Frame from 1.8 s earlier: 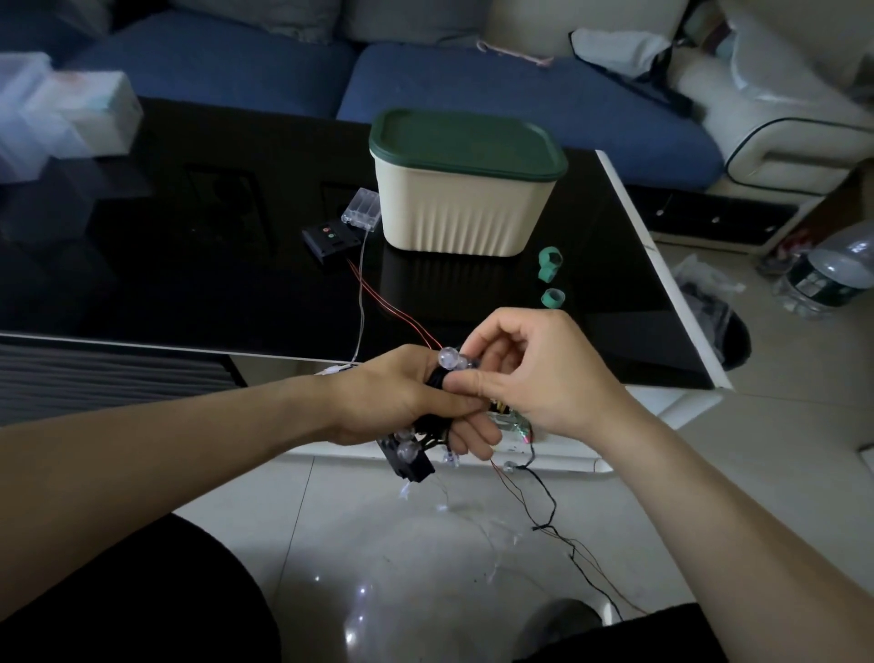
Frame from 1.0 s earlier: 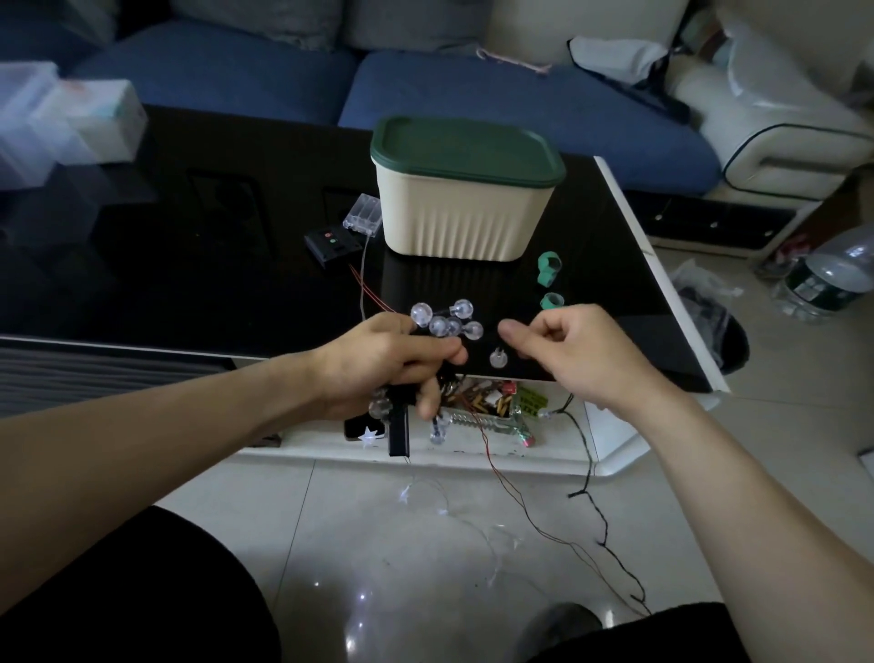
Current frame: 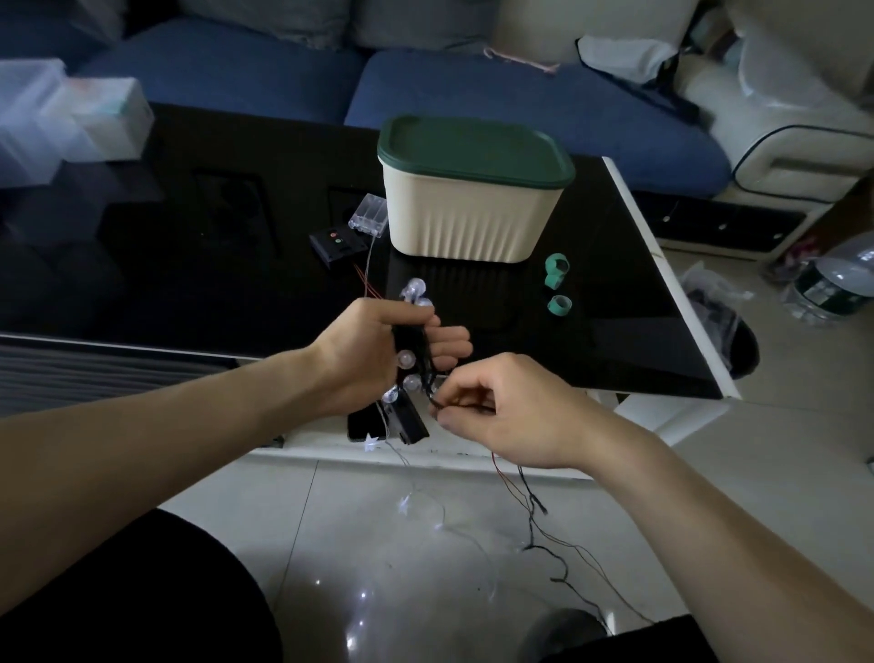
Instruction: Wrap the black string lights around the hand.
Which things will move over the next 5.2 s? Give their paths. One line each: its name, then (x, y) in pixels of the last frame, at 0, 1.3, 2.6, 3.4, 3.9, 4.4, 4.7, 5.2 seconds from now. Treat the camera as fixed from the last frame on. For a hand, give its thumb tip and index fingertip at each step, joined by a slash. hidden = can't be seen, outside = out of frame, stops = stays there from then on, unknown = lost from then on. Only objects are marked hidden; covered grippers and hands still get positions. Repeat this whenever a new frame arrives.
black string lights with clear globe bulbs: (412, 350) (430, 399) (438, 388) (443, 389) (427, 372) (409, 346) (420, 355) (435, 386)
left hand: (437, 315)/(454, 325) (488, 397)/(438, 421) (483, 400)/(478, 407) (483, 372)/(481, 407) (462, 321)/(467, 366) (417, 293)/(442, 308) (446, 345)/(452, 332) (481, 344)/(469, 406)
right hand: (435, 412)/(430, 417) (496, 362)/(502, 366) (506, 331)/(509, 326) (508, 336)/(514, 325) (502, 331)/(517, 354) (474, 402)/(472, 424) (438, 404)/(462, 441) (449, 385)/(464, 388)

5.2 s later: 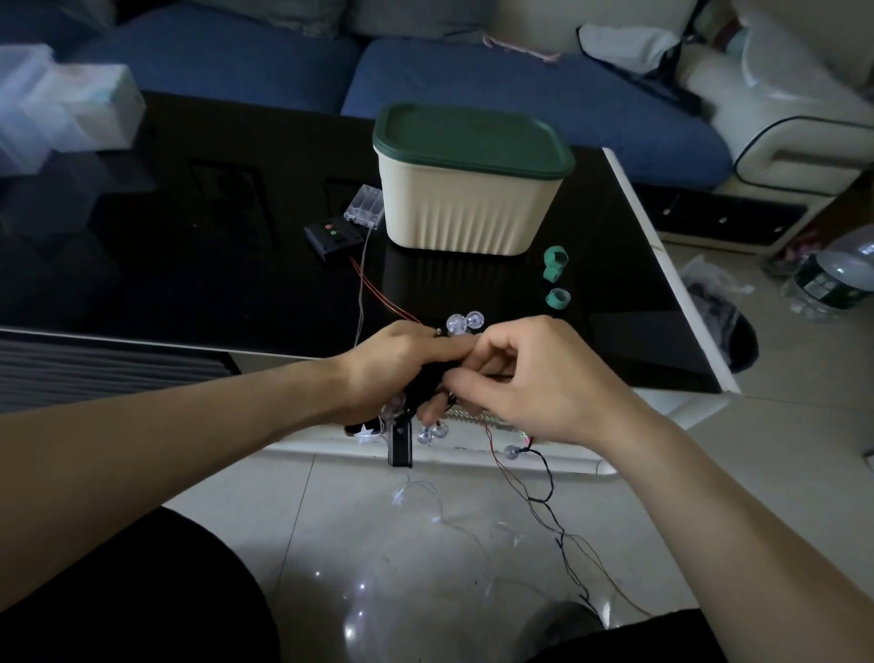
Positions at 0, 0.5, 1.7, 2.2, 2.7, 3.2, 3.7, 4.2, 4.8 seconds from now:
black string lights with clear globe bulbs: (430, 380) (424, 376) (410, 340) (434, 387) (408, 375) (413, 388) (411, 342) (416, 345) (406, 341)
left hand: (477, 338)/(465, 400) (483, 353)/(449, 385) (431, 292)/(457, 315) (474, 368)/(474, 394) (441, 361)/(427, 383) (459, 381)/(456, 398) (426, 311)/(417, 325) (439, 321)/(464, 324) (437, 308)/(446, 336)
right hand: (444, 380)/(460, 383) (488, 346)/(498, 357) (441, 408)/(442, 437) (442, 384)/(457, 394) (462, 386)/(475, 378) (464, 360)/(479, 364) (489, 362)/(503, 402) (455, 386)/(440, 393) (512, 321)/(507, 333)

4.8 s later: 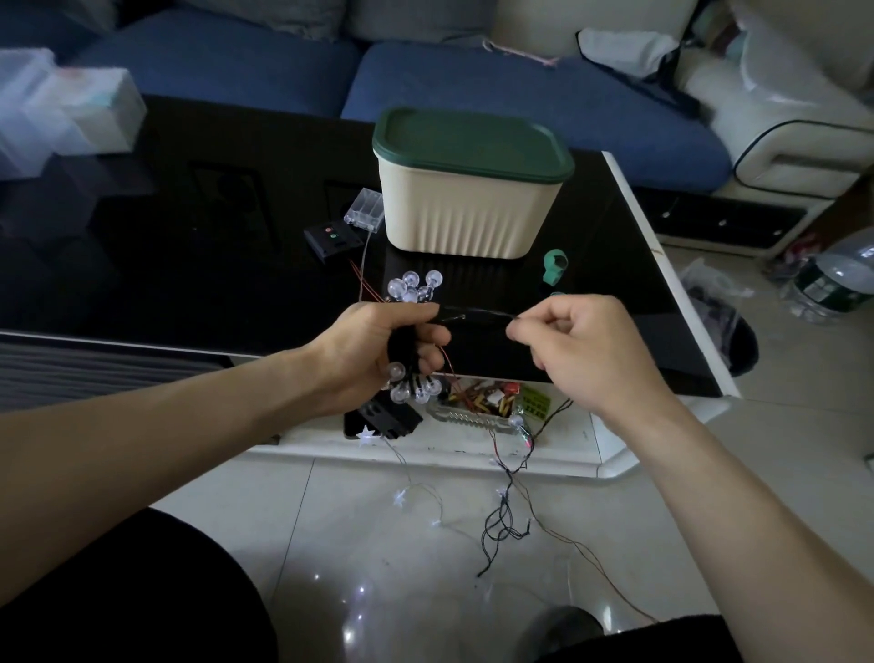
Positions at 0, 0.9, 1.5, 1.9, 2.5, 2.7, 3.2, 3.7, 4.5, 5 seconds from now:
black string lights with clear globe bulbs: (406, 344) (429, 381) (421, 412) (406, 369) (406, 337) (407, 336) (429, 397) (422, 386) (412, 391) (412, 387)
left hand: (437, 312)/(445, 339) (471, 342)/(473, 378) (468, 432)/(411, 435) (439, 340)/(424, 383) (436, 331)/(443, 312) (438, 331)/(450, 311) (471, 365)/(479, 407) (456, 417)/(431, 411) (440, 402)/(466, 399) (460, 384)/(447, 409)
right hand: (512, 325)/(506, 337) (446, 414)/(424, 421) (462, 425)/(489, 411) (469, 357)/(485, 400) (450, 380)/(465, 421) (442, 371)/(467, 413) (434, 420)/(446, 425) (448, 415)/(472, 376) (449, 374)/(432, 365) (449, 372)/(452, 359)

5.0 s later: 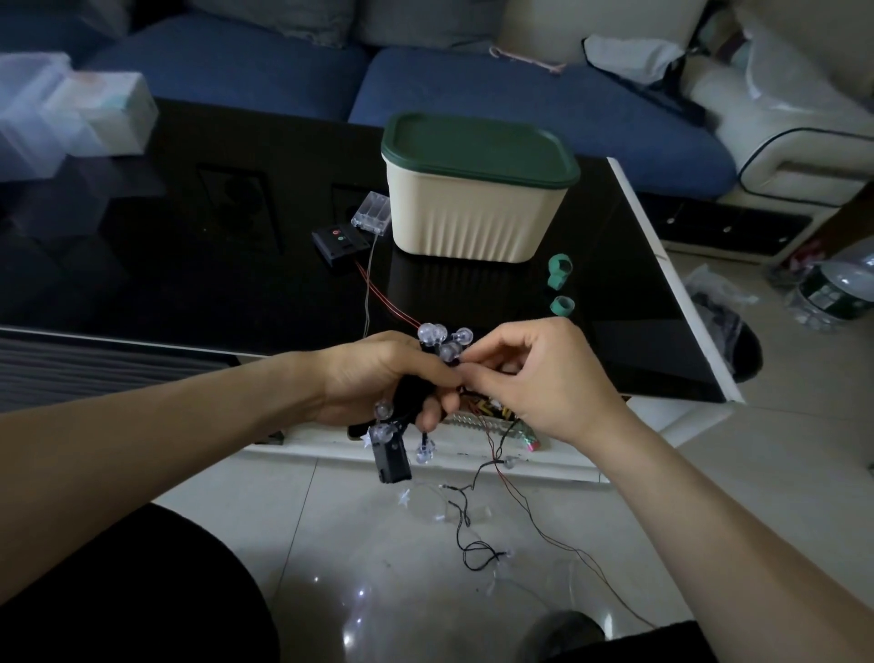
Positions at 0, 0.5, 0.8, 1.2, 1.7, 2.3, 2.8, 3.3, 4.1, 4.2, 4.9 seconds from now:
black string lights with clear globe bulbs: (418, 388) (418, 375) (412, 359) (413, 362) (404, 358) (405, 360) (405, 329) (405, 327) (428, 406) (426, 409) (425, 374)
left hand: (465, 385)/(452, 410) (462, 338)/(429, 372) (459, 324)/(427, 347) (463, 315)/(441, 353) (449, 316)/(427, 368) (454, 292)/(422, 338) (440, 298)/(451, 311) (443, 320)/(449, 306) (488, 389)/(479, 426) (487, 382)/(467, 434) (447, 390)/(467, 378)
right hand: (455, 373)/(457, 361) (482, 359)/(497, 389) (459, 371)/(460, 362) (466, 353)/(477, 367) (490, 337)/(486, 363) (448, 375)/(449, 401) (449, 399)/(467, 385) (456, 403)/(436, 395) (435, 406)/(483, 386) (444, 406)/(482, 387) (480, 342)/(508, 376)

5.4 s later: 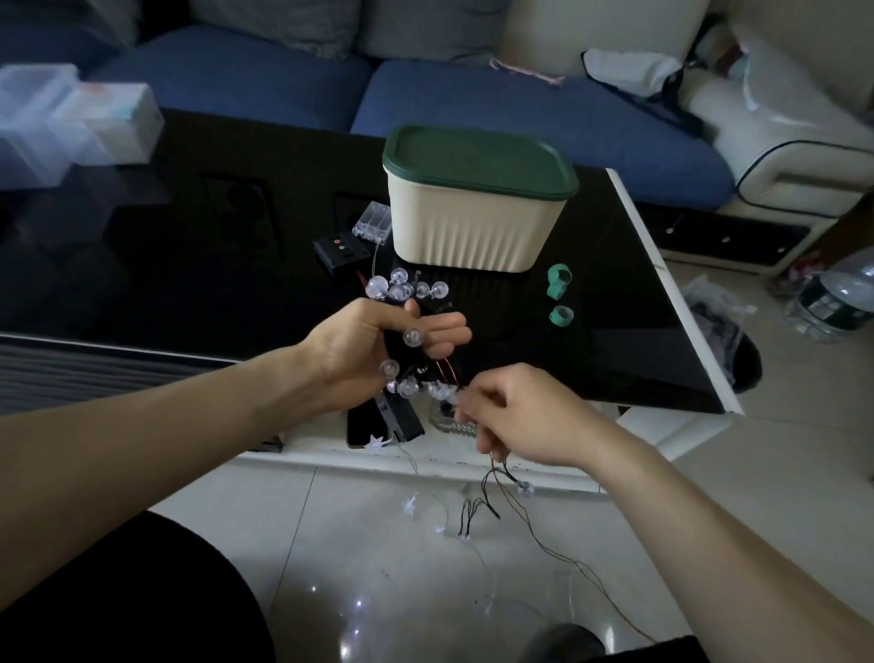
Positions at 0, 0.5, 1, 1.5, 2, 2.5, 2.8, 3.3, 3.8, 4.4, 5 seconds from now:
black string lights with clear globe bulbs: (408, 344) (438, 388) (424, 417) (423, 410) (424, 402) (402, 355) (402, 351) (430, 401) (416, 423) (409, 354) (420, 380)
left hand: (424, 341)/(419, 326) (472, 376)/(472, 399) (463, 420)/(462, 451) (483, 391)/(424, 418) (477, 374)/(420, 404) (421, 281)/(409, 332) (430, 333)/(452, 339) (446, 416)/(460, 402) (456, 412)/(444, 431) (437, 314)/(427, 333) (462, 377)/(467, 385)
right hand: (454, 393)/(461, 424) (436, 447)/(459, 479) (437, 431)/(473, 409) (485, 393)/(491, 398) (475, 397)/(498, 403) (483, 368)/(492, 388) (451, 407)/(442, 415) (438, 423)/(449, 440) (443, 431)/(493, 403) (481, 376)/(498, 408) (421, 440)/(452, 458)

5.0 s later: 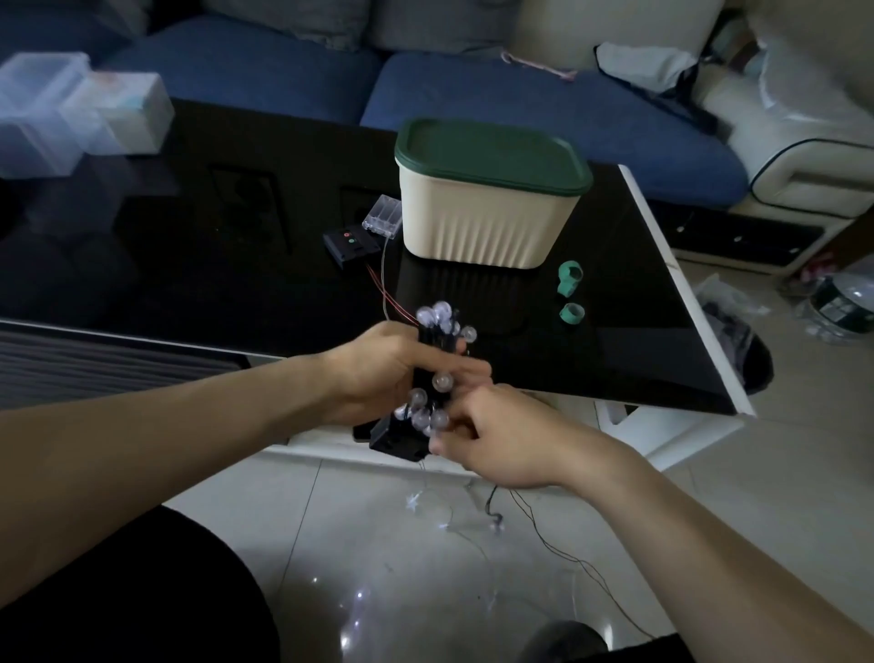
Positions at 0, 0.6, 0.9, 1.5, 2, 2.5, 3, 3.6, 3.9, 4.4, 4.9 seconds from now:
black string lights with clear globe bulbs: (430, 375) (438, 418) (434, 412) (429, 398) (417, 358) (405, 351) (399, 339) (427, 385) (428, 402) (429, 410) (427, 411)
left hand: (474, 373)/(477, 381) (483, 405)/(491, 432) (478, 419)/(465, 429) (467, 377)/(450, 406) (440, 328)/(433, 341) (424, 315)/(419, 330) (415, 303)/(409, 313) (458, 380)/(467, 381) (470, 396)/(469, 419) (468, 404)/(474, 425) (466, 400)/(453, 417)
right hand: (431, 435)/(462, 454) (449, 419)/(485, 409) (477, 427)/(491, 398) (470, 383)/(494, 383) (464, 379)/(480, 345) (447, 367)/(448, 353) (456, 354)/(460, 384) (449, 400)/(459, 396) (458, 407)/(480, 391) (466, 386)/(478, 372) (480, 398)/(482, 376)

